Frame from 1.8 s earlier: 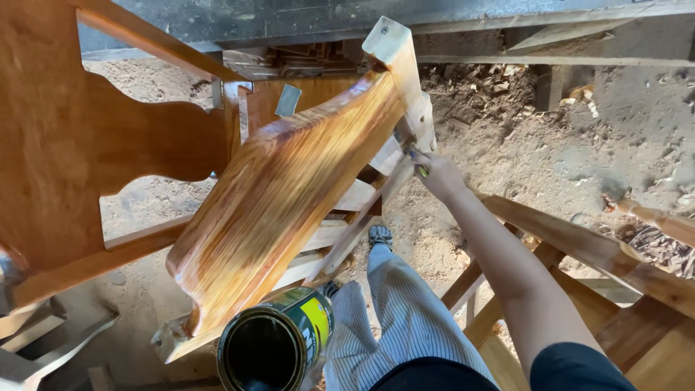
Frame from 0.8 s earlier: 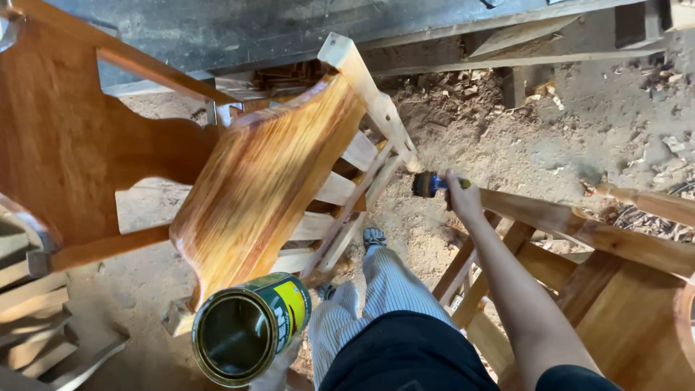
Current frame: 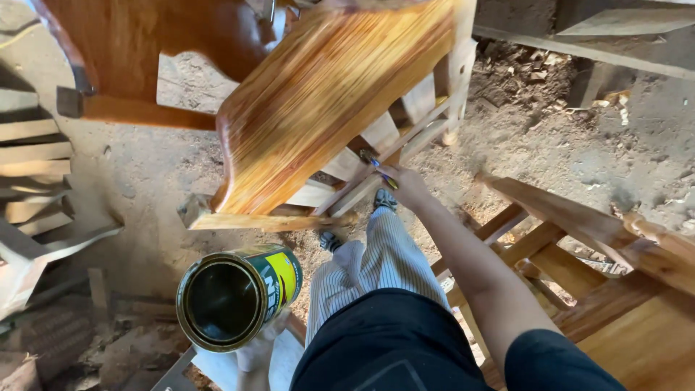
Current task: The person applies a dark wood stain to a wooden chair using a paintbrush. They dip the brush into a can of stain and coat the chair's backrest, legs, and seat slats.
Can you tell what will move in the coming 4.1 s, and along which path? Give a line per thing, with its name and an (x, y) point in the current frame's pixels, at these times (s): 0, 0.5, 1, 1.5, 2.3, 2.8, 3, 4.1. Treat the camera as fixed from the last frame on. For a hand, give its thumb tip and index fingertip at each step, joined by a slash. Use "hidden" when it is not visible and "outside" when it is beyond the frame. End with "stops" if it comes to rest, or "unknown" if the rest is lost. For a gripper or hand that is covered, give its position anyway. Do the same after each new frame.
paintbrush with blue and green handle: (377, 167) (366, 206) (364, 236) (259, 342) (197, 370) (212, 371) (255, 362) (325, 315)
open green and yellow can of wood stain: (238, 295) (209, 320) (197, 336) (213, 320) (198, 348) (199, 338) (198, 336) (207, 344)
left hand: (280, 349)/(289, 363) (255, 363)/(260, 374) (240, 340)/(177, 343) (244, 334)/(168, 321) (238, 355)/(152, 353) (239, 346)/(150, 342) (235, 341)/(150, 342) (245, 346)/(158, 350)
right hand: (384, 184)/(379, 170) (369, 213)/(367, 205) (370, 233)/(370, 228) (273, 337)/(274, 328) (186, 377)/(187, 367) (207, 379)/(210, 366) (268, 370)/(264, 355) (348, 342)/(341, 323)

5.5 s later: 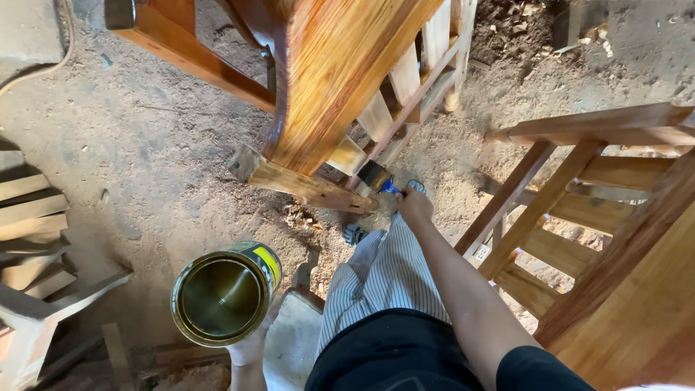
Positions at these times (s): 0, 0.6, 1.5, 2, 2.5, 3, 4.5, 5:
paintbrush with blue and green handle: (389, 187) (369, 164) (353, 193) (354, 191) (353, 193) (351, 190) stops
open green and yellow can of wood stain: (227, 292) (226, 292) (217, 304) (218, 311) (218, 310) (219, 307) hidden (222, 301)
left hand: (265, 312)/(263, 310) (260, 287)/(272, 297) (259, 300)/(268, 310) (263, 307)/(266, 312) (251, 306)/(271, 308) (241, 302)/(264, 300) unknown
right hand: (396, 194)/(401, 194) (382, 176)/(387, 174) (363, 209)/(369, 205) (361, 201)/(366, 191) (361, 205)/(362, 196) (356, 203)/(358, 195) (351, 203)/(350, 188) (351, 207)/(351, 208)

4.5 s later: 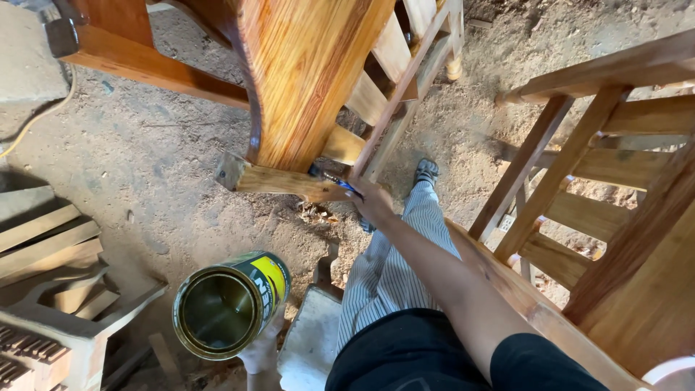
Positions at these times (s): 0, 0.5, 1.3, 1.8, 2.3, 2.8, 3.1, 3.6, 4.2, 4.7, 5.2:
paintbrush with blue and green handle: (340, 182) (344, 184) (357, 186) (359, 184) (357, 178) (353, 174) (356, 194) (354, 195) (348, 178) (345, 181) (353, 160)
open green and yellow can of wood stain: hidden (230, 308) (239, 315) (236, 327) (235, 324) (236, 326) (234, 324) (239, 319) (240, 321) (237, 325) (243, 320)
right hand: (349, 195)/(347, 181) (350, 200)/(351, 201) (360, 197)/(363, 198) (367, 198)/(370, 198) (361, 186)/(366, 198) (360, 187)/(359, 192) (362, 202)/(360, 210) (359, 198)/(359, 207) (352, 181)/(349, 190) (346, 188)/(346, 199) (362, 164)/(359, 178)

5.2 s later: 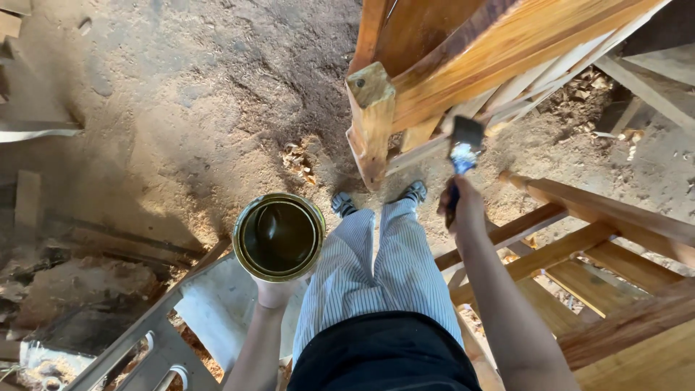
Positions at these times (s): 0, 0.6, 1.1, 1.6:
paintbrush with blue and green handle: (460, 165) (423, 183) (445, 167) (431, 178)
open green and yellow can of wood stain: (278, 238) (293, 234) stops
left hand: (318, 259)/(277, 218) (300, 253)/(297, 222) (335, 259)/(304, 216) (334, 261)/(299, 220)
right hand: (464, 175)/(453, 184) (425, 187)/(421, 206) (443, 181)/(434, 199) (429, 188)/(428, 201)

